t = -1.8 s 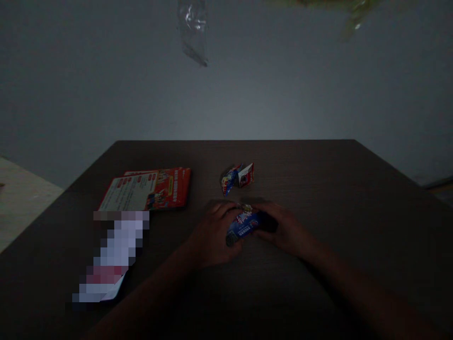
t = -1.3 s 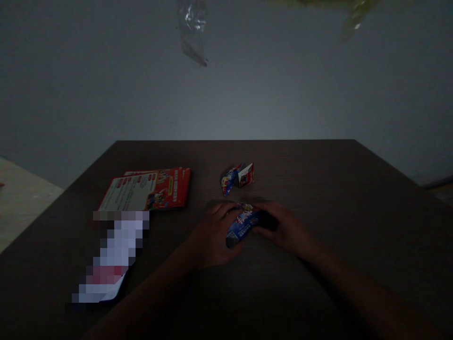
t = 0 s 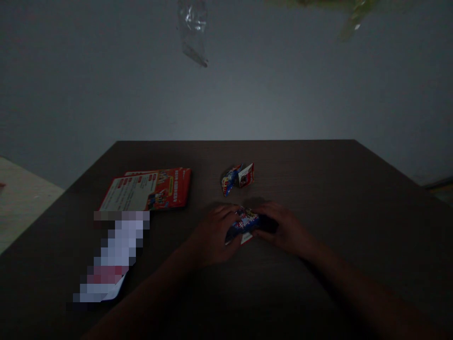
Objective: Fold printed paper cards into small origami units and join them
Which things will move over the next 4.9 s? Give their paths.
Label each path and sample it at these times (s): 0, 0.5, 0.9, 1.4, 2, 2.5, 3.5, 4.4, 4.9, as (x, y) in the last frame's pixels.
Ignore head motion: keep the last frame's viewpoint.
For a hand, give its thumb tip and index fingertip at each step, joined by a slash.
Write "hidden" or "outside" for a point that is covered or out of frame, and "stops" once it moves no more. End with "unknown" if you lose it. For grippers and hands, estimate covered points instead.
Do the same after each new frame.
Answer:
left hand: (241, 237)/(246, 219) (242, 239)/(247, 226) (243, 230)/(241, 233) (242, 228)/(239, 229) (244, 225)/(237, 226) (242, 225)/(234, 226) (229, 226)/(219, 229) (217, 231)/(214, 233) (223, 227)/(218, 226)
right hand: (255, 233)/(250, 214) (256, 233)/(253, 232) (253, 231)/(252, 231) (251, 227)/(253, 226) (249, 225)/(252, 219) (249, 225)/(253, 213) (261, 222)/(263, 210) (271, 221)/(269, 210) (267, 218)/(264, 206)

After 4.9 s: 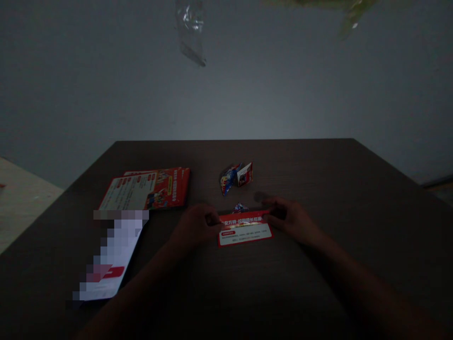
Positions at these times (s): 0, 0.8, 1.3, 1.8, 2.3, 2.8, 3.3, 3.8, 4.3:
partly folded colorful printed paper card: (243, 226) (249, 222) (250, 219) (249, 221) (242, 211) (239, 210) (239, 214) (247, 215) (253, 224)
left hand: (222, 226)/(217, 225) (239, 230)/(243, 221) (239, 227)/(244, 218) (240, 224)/(244, 220) (236, 216)/(235, 213) (241, 219)/(241, 214) (228, 207)/(224, 200) (228, 211)/(223, 201) (247, 244)/(256, 220)
right hand: (266, 217)/(262, 205) (265, 216)/(262, 205) (267, 215)/(263, 204) (265, 217)/(260, 206) (263, 215)/(260, 205) (250, 228)/(245, 220) (255, 220)/(255, 218) (263, 211)/(259, 203) (260, 216)/(254, 209)

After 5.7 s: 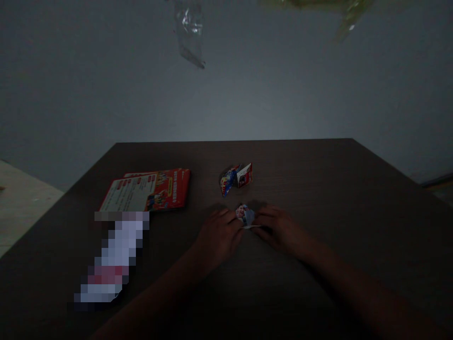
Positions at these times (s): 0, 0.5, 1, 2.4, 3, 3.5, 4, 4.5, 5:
left hand: (243, 230)/(244, 229) (243, 228)/(243, 227) (242, 228)/(247, 222) (241, 221)/(241, 219) (242, 223)/(241, 222) (242, 221)/(242, 219) (241, 220)/(242, 217) (239, 218)/(237, 218) (239, 218)/(233, 216)
right hand: (254, 230)/(250, 230) (254, 228)/(251, 225) (252, 228)/(250, 223) (252, 220)/(254, 221) (251, 224)/(251, 225) (249, 220)/(251, 221) (250, 220)/(253, 221) (252, 219)/(255, 219) (253, 219)/(254, 217)

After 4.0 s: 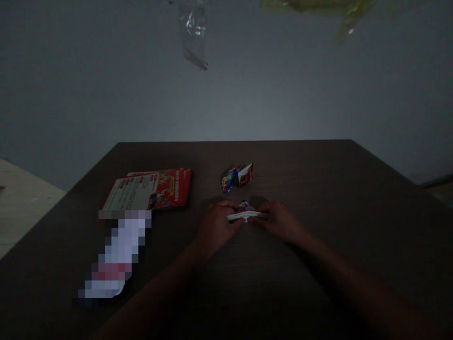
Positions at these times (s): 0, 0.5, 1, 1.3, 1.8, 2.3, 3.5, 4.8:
left hand: (242, 219)/(243, 216) (240, 217)/(238, 217) (240, 217)/(234, 216) (241, 216)/(232, 214) (240, 215)/(232, 213) (240, 223)/(237, 219) (247, 228)/(248, 226) (240, 224)/(233, 225)
right hand: (251, 219)/(253, 220) (253, 218)/(256, 218) (254, 218)/(255, 217) (254, 218)/(256, 215) (254, 217)/(255, 212) (254, 223)/(254, 222) (255, 228)/(251, 227) (252, 221)/(253, 218)

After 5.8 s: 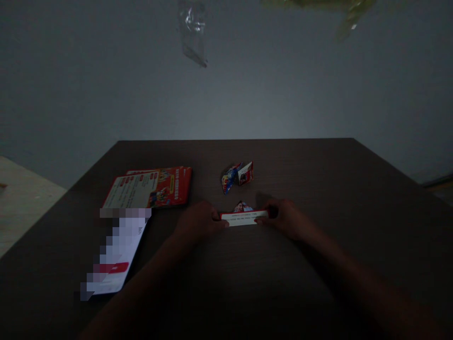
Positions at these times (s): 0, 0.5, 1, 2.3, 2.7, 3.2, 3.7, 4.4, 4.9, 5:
left hand: (227, 224)/(218, 225) (220, 225)/(212, 226) (221, 226)/(225, 212) (235, 224)/(234, 214) (234, 222)/(235, 213) (237, 222)/(235, 216) (236, 225)/(237, 220) (238, 232)/(240, 227) stops
right hand: (260, 221)/(262, 216) (270, 220)/(270, 213) (272, 220)/(268, 210) (254, 221)/(251, 209) (254, 221)/(251, 208) (259, 215)/(259, 210) (262, 227)/(251, 219) (257, 242)/(248, 229) (252, 239)/(243, 234) (252, 238)/(243, 235)

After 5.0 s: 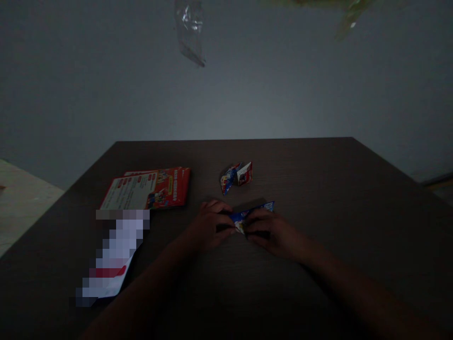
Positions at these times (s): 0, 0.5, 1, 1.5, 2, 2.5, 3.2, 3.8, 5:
left hand: (235, 232)/(237, 228) (236, 227)/(238, 225) (235, 225)/(235, 214) (232, 220)/(231, 210) (237, 220)/(228, 209) (235, 217)/(229, 211) (239, 219)/(228, 205) (236, 218)/(229, 212) (232, 212)/(230, 211)
right hand: (251, 239)/(242, 236) (251, 239)/(244, 242) (250, 239)/(242, 236) (243, 241)/(236, 224) (243, 239)/(239, 227) (242, 241)/(237, 224) (244, 241)/(239, 228) (244, 240)/(237, 226) (268, 207)/(267, 193)

